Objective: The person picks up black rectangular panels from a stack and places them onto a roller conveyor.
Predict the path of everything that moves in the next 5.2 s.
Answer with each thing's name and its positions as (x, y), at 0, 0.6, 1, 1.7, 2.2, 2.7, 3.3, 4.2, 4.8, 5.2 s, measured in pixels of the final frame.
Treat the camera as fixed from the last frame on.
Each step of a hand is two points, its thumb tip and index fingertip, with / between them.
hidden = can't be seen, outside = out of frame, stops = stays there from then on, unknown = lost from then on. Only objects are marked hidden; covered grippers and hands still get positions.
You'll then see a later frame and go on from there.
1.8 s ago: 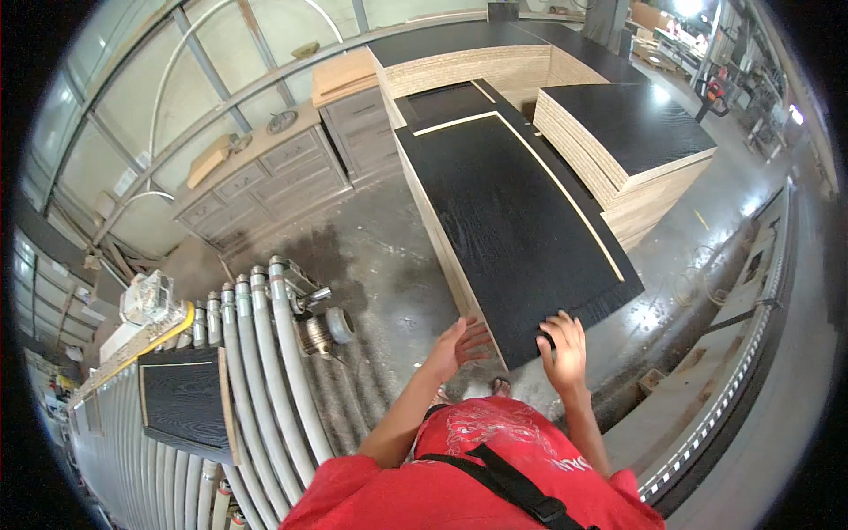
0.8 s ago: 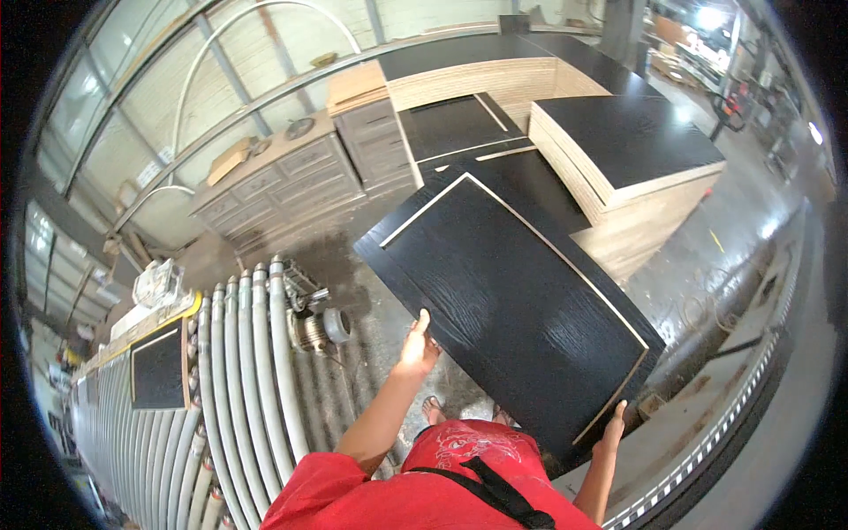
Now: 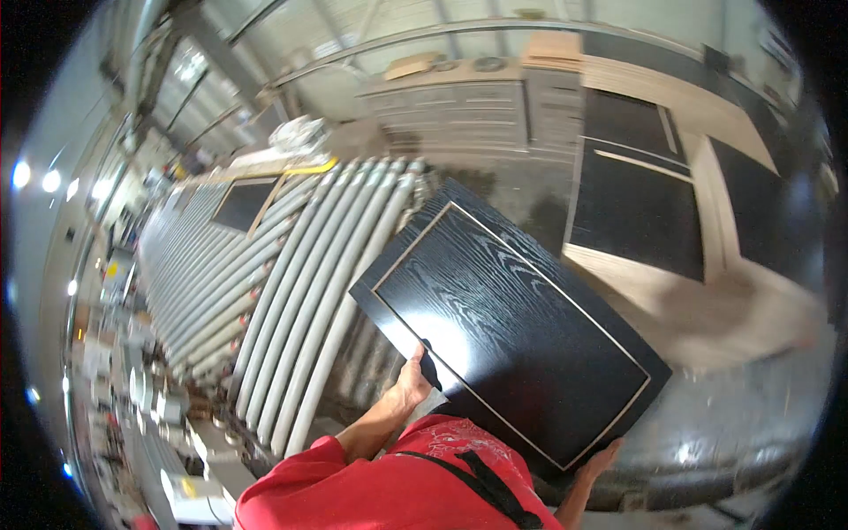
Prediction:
black rectangular wood panel: (506, 331) (361, 324) (307, 306) (246, 289) (276, 277) (332, 236) (318, 213) (314, 152) stops
left hand: (420, 343)/(437, 344) (377, 361)/(392, 362) (365, 376)/(377, 386) (326, 347)/(308, 338) (375, 342)/(344, 319) (420, 323)/(388, 297) (393, 299)/(363, 278) (369, 225)/(360, 204) unknown
right hand: (620, 440)/(612, 435) (585, 391)/(582, 394) (547, 351)/(562, 347) (429, 297)/(432, 316) (465, 282)/(470, 298) (518, 272)/(514, 284) (477, 246)/(479, 261) (485, 307)/(491, 316) (560, 387)/(565, 396) (623, 389)/(623, 396)

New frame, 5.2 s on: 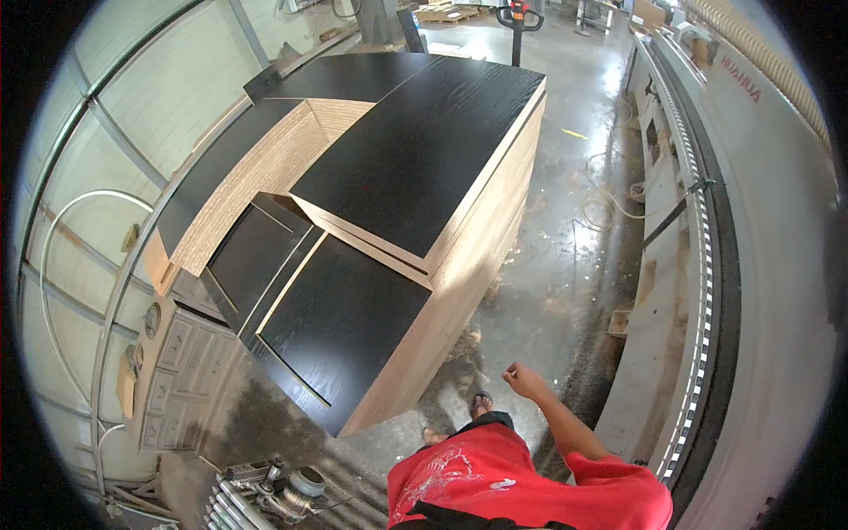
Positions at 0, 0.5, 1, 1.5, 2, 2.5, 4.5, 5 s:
black rectangular wood panel: (427, 143) (427, 143) (427, 143) (436, 132) (419, 174) (417, 186) (292, 92) (158, 304)
right hand: (503, 376)/(510, 372) (494, 376)/(503, 372) (527, 302)/(530, 303) (553, 122)/(557, 124) (556, 104)/(547, 96) (516, 124)/(513, 106) outside (68, 96)/(122, 69)

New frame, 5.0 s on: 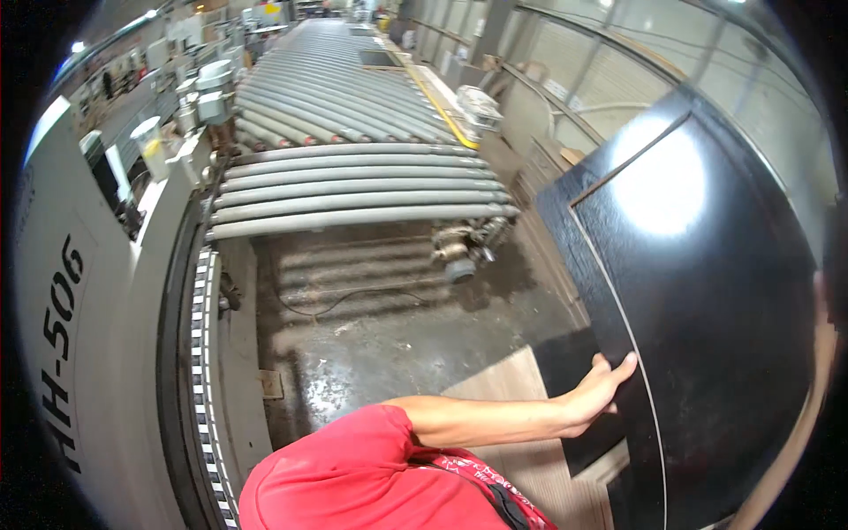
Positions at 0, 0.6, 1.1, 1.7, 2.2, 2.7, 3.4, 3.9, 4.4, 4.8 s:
black rectangular wood panel: (702, 305) (516, 209) (422, 185) (388, 72) stops
black rectangular wood panel: (654, 504) (654, 504) (654, 504) (654, 504) (654, 504) (654, 504) (662, 498) (651, 510) (646, 504) (610, 465)
left hand: (635, 350)/(627, 363) (464, 222)/(476, 231) (382, 190)/(381, 198) (351, 147)/(334, 138) (419, 213)/(427, 205) (469, 343)/(487, 345) (557, 420)/(568, 422) (583, 424)/(580, 431) (554, 359)/(547, 366) (514, 335)/(505, 341)
right hand: (807, 268)/(803, 309) (582, 156)/(602, 184) (491, 172)/(499, 194) (466, 163)/(483, 168) (441, 275)/(447, 282) (503, 416)/(505, 426) (608, 474)/(622, 480) (599, 427)/(607, 439) outside outside

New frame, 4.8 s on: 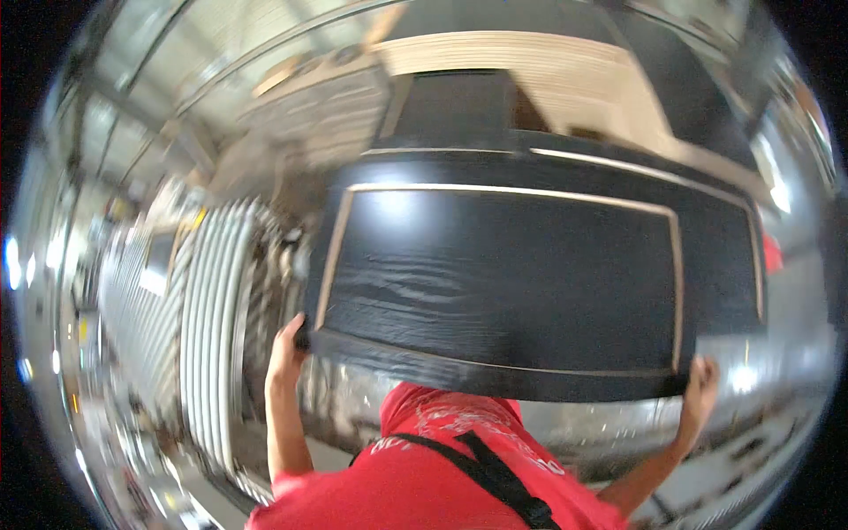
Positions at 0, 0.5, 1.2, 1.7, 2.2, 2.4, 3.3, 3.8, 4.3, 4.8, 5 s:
black rectangular wood panel: (504, 278) (495, 270) (339, 321) (224, 343) (235, 385) (236, 384) (214, 347) (202, 334) (198, 324) (163, 250) (163, 250)
left hand: (300, 315)/(308, 321) (309, 251)/(336, 259) (252, 280)/(265, 284) (230, 427)/(244, 421) (280, 481)/(296, 477) (284, 479)/(299, 474) (268, 421)/(277, 412) (279, 378)/(290, 372) (255, 361)/(271, 360) (275, 336)/(291, 337) (289, 325)/(299, 327)
right hand: (698, 365)/(707, 358) (642, 396)/(622, 375) (503, 377)/(505, 365) (297, 290)/(312, 285) (259, 314)/(269, 316) (257, 316)/(265, 317) (259, 327)/(264, 323) (257, 317)/(262, 318) (255, 306)/(260, 306) (268, 320)/(275, 320) (271, 322)/(280, 320)

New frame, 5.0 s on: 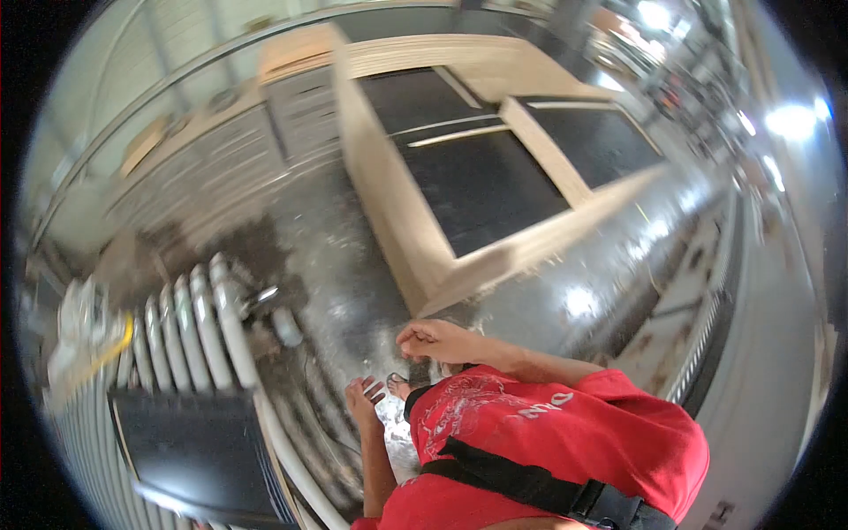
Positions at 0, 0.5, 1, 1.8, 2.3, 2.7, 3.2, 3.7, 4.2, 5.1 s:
black rectangular wood panel: (596, 139) (596, 139) (620, 150) (636, 174) (595, 209) (622, 222) (596, 239) (455, 296) (313, 477) (290, 508)
left hand: (354, 382)/(361, 380) (422, 356)/(421, 357) (518, 345)/(507, 340) (529, 234)/(517, 223) (524, 194)/(503, 206) (548, 222)/(518, 237) (528, 248)/(512, 262) (377, 410)/(379, 408) (396, 529)/(407, 519) (395, 517)/(387, 522)
right hand: (405, 349)/(402, 347) (563, 252)/(569, 241) (581, 186)/(592, 184) (595, 253)/(599, 249) (621, 312)/(630, 301) (653, 286)/(635, 294) (635, 250)/(624, 256) (541, 237)/(521, 242) (362, 346)/(366, 355) (384, 346)/(396, 352)

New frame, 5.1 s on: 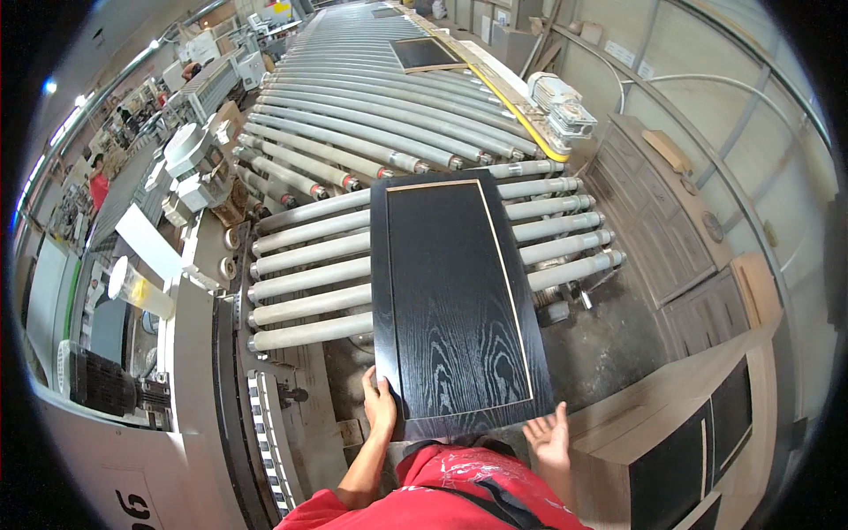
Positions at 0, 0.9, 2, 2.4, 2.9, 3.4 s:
black rectangular wood panel: (453, 291) (533, 267) (595, 227) (595, 227) hidden hidden
left hand: (382, 378)/(372, 367) (448, 365)/(434, 354) (560, 324)/(572, 314) (585, 364)/(599, 359) (626, 491)/(637, 489) (640, 508)/(650, 507)
right hand: (561, 402)/(547, 412) (588, 362)/(579, 373) (599, 391)/(596, 388) (605, 506)/(605, 509) outside outside

